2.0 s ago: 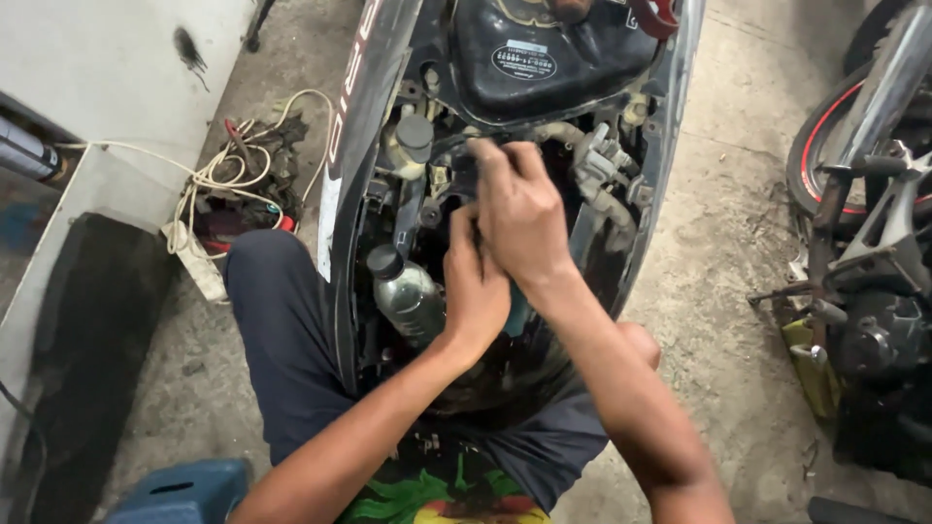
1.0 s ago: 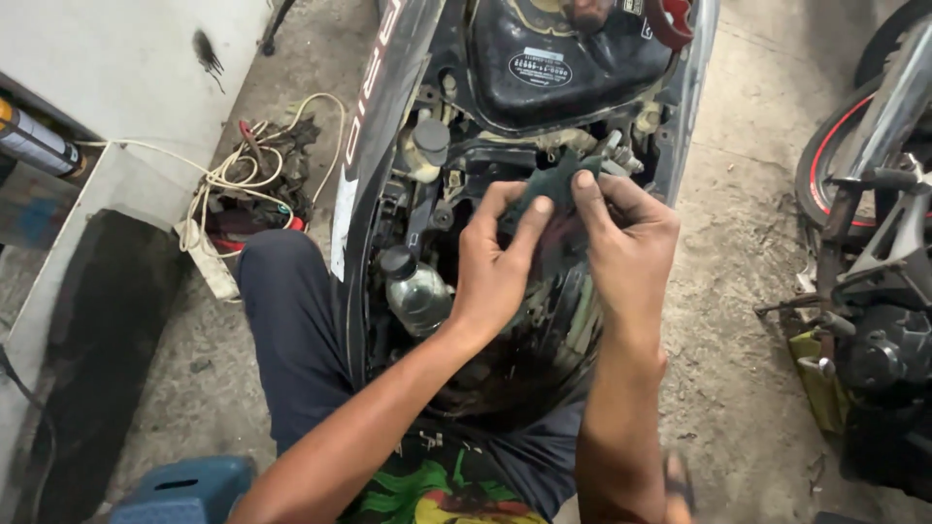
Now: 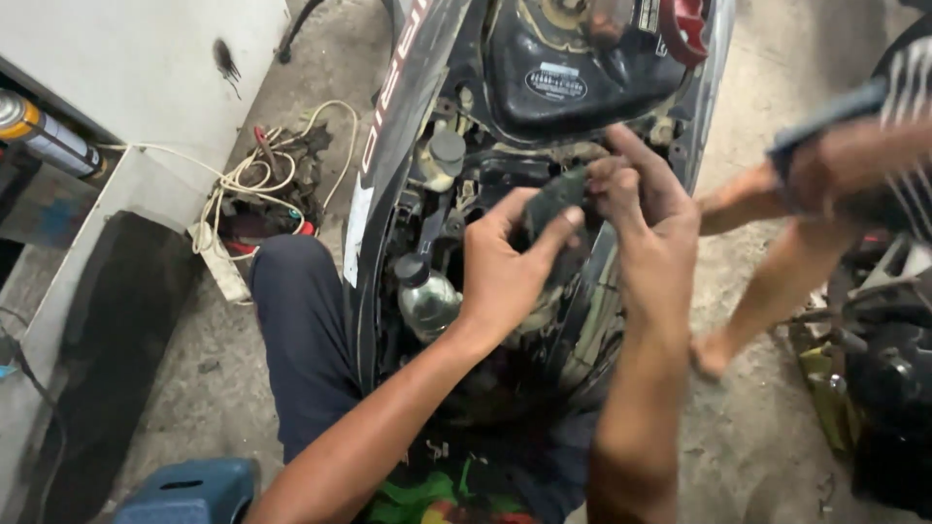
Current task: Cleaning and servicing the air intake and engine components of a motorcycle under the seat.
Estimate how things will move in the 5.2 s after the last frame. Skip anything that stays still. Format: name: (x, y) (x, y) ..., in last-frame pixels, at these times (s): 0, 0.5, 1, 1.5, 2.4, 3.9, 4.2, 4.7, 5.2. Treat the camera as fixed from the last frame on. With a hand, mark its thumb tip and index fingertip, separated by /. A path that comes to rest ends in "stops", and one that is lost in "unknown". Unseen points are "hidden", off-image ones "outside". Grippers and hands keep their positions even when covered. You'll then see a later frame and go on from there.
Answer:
dirty dark teal rag: (561, 226) (535, 290) (533, 267) (541, 275) (538, 266) (505, 259) (525, 259) (526, 274) (517, 284)
left hand: (581, 217)/(573, 208) (538, 205)/(522, 199) (510, 188)/(498, 148) (532, 209)/(506, 161) (532, 209)/(494, 154) (475, 224)/(481, 150) (486, 226)/(495, 151) (509, 236)/(491, 174) (499, 232)/(501, 198)
right hand: (615, 178)/(607, 148) (540, 243)/(547, 262) (534, 174)/(537, 192) (513, 174)/(519, 194) (527, 161)/(530, 185) (519, 170)/(518, 161) (552, 169)/(556, 163) (530, 195)/(541, 156) (521, 199)/(536, 158)

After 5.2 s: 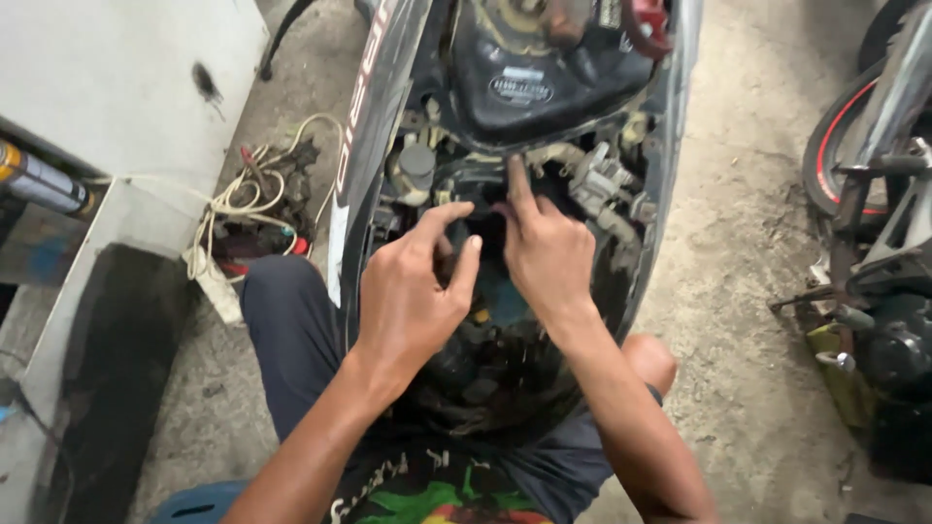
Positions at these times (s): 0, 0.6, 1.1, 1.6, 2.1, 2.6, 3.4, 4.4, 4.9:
dirty dark teal rag: (501, 288) (501, 287) (477, 272) (503, 267) (517, 284) (564, 266) (504, 240) (497, 248) (508, 290)
left hand: (473, 240)/(474, 205) (459, 239)/(459, 207) (454, 227)/(455, 198) (464, 243)/(460, 166) (451, 230)/(464, 155) (570, 279)/(577, 270) (511, 235)/(529, 240) (505, 240)/(525, 242) (493, 247)/(517, 243)
right hand: (499, 202)/(510, 159) (496, 208)/(509, 154) (467, 225)/(472, 172) (505, 211)/(487, 161) (550, 229)/(546, 198) (605, 215)/(584, 183) (499, 156)/(525, 151) (498, 177)/(507, 160) (504, 195)/(510, 167)

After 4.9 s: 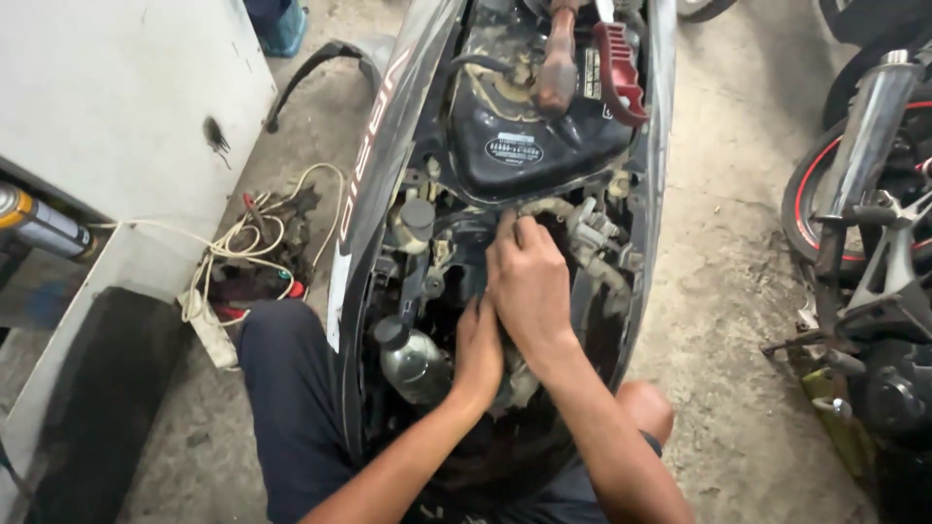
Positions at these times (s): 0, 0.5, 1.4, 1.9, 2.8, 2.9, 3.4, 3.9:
dirty dark teal rag: (502, 335) (499, 362) (527, 339) (505, 321) (500, 360) (504, 363) (467, 314) (431, 301)
left hand: (488, 293)/(511, 288) (475, 307)/(499, 297) (520, 283)/(521, 283) (497, 280)/(518, 287) (470, 322)/(478, 304) (474, 326)/(480, 310) (468, 322)/(463, 309) (458, 331)/(465, 307)
right hand: (498, 243)/(503, 218) (474, 253)/(476, 219) (526, 236)/(530, 212) (509, 229)/(504, 206) (450, 265)/(444, 248) (463, 276)/(457, 259) (453, 251)/(450, 245) (415, 257)/(418, 263)

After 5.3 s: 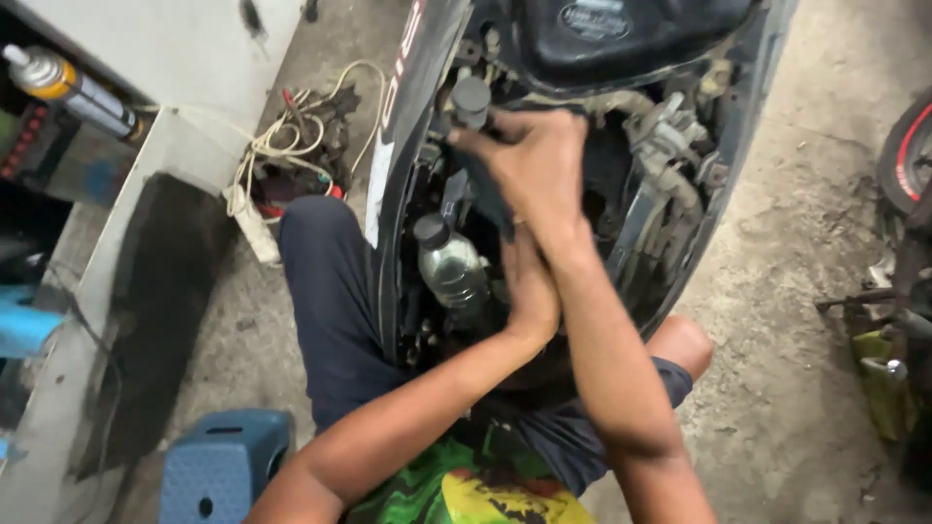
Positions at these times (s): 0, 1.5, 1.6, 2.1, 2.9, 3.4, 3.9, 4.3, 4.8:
dirty dark teal rag: (492, 196) (527, 215) (526, 205) (515, 209) (534, 185) (564, 201) (542, 184) (546, 191) (537, 190)
left hand: (519, 222)/(529, 196) (540, 231)/(508, 229) (540, 227)/(506, 225) (534, 226)/(502, 218) (537, 206)/(508, 208) (550, 202)/(521, 199) (539, 200)/(538, 195) (539, 214)/(522, 208) (530, 201)/(514, 194)
right hand: (457, 142)/(473, 121) (536, 155)/(546, 142) (520, 145)/(535, 126) (526, 139)/(543, 132) (538, 92)/(541, 92) (583, 122)/(605, 126) (587, 119)/(599, 133) (564, 120)/(583, 125) (549, 112)/(578, 128)

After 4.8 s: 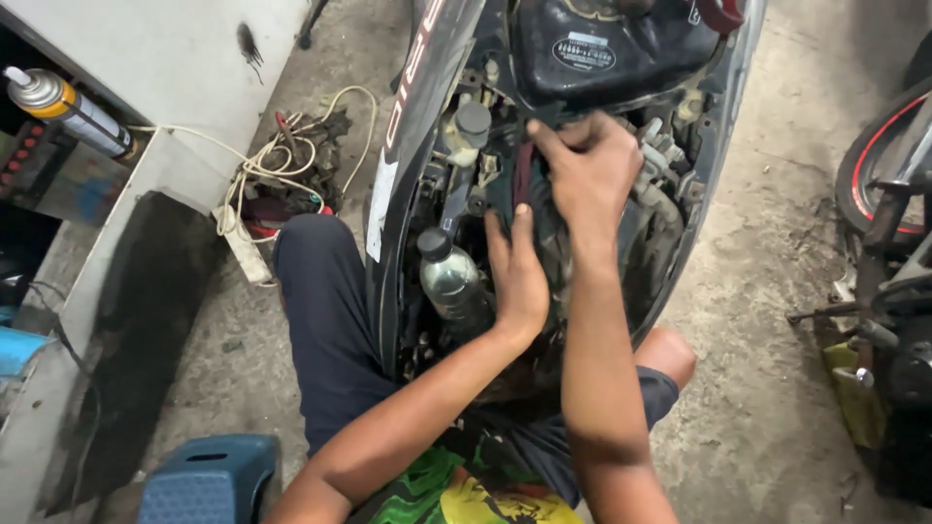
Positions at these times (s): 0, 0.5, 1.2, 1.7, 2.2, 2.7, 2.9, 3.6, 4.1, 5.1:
dirty dark teal rag: (530, 196) (549, 197) (566, 277) (542, 238) (536, 224) (525, 223) (524, 220) (536, 220) (535, 223) (511, 237)
left hand: (525, 206)/(507, 201) (557, 210)/(515, 206) (591, 199)/(568, 165) (531, 157)/(528, 133) (499, 202)/(522, 126) (498, 204)/(500, 109) (486, 207)/(504, 114) (502, 199)/(525, 114) (503, 187)/(532, 120) (486, 195)/(513, 123)
right hand: (541, 124)/(567, 139) (563, 164)/(600, 158) (592, 207)/(586, 204) (574, 151)/(570, 151) (560, 129)/(558, 133) (532, 134)/(535, 141) (533, 127)/(534, 134) (568, 125)/(562, 140) (565, 124)/(562, 135) (539, 128)/(539, 143)

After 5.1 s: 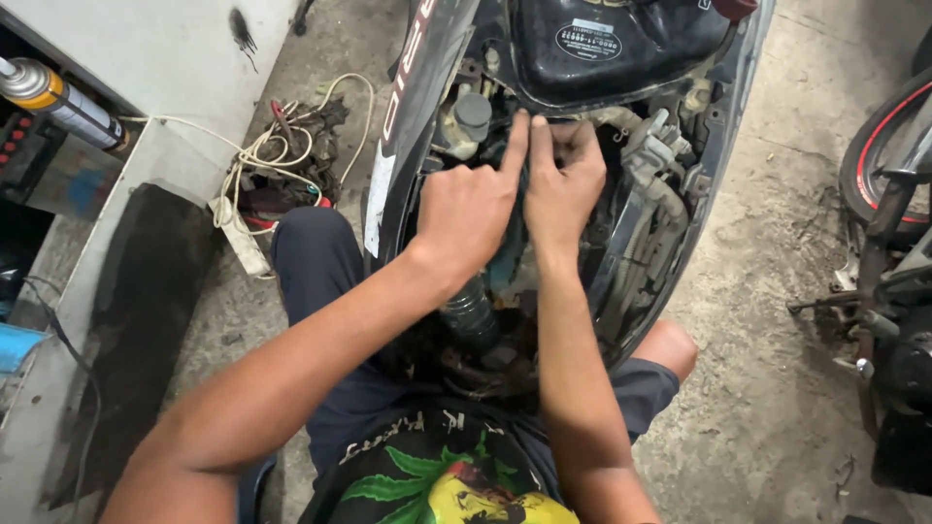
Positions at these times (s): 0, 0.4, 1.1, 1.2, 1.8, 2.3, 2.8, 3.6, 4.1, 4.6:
dirty dark teal rag: (513, 233) (531, 210) (513, 235) (513, 240) (530, 212) (536, 199) (537, 218) (583, 256) (661, 286) (514, 243)
left hand: (488, 191)/(515, 118) (496, 197)/(523, 114) (493, 174)/(505, 96) (498, 161)/(505, 94) (495, 152)/(512, 92) (503, 171)/(515, 101) (510, 180)/(495, 106) (517, 206)/(532, 134) (630, 333)/(624, 288) (542, 260)/(544, 247)
right hand: (541, 122)/(541, 138) (582, 137)/(575, 150) (534, 125)/(533, 134) (525, 135)/(530, 121) (535, 120)/(556, 131) (568, 125)/(583, 132) (583, 155)/(595, 160) (631, 199)/(649, 207) (711, 250)/(719, 235) (483, 154)/(490, 151)

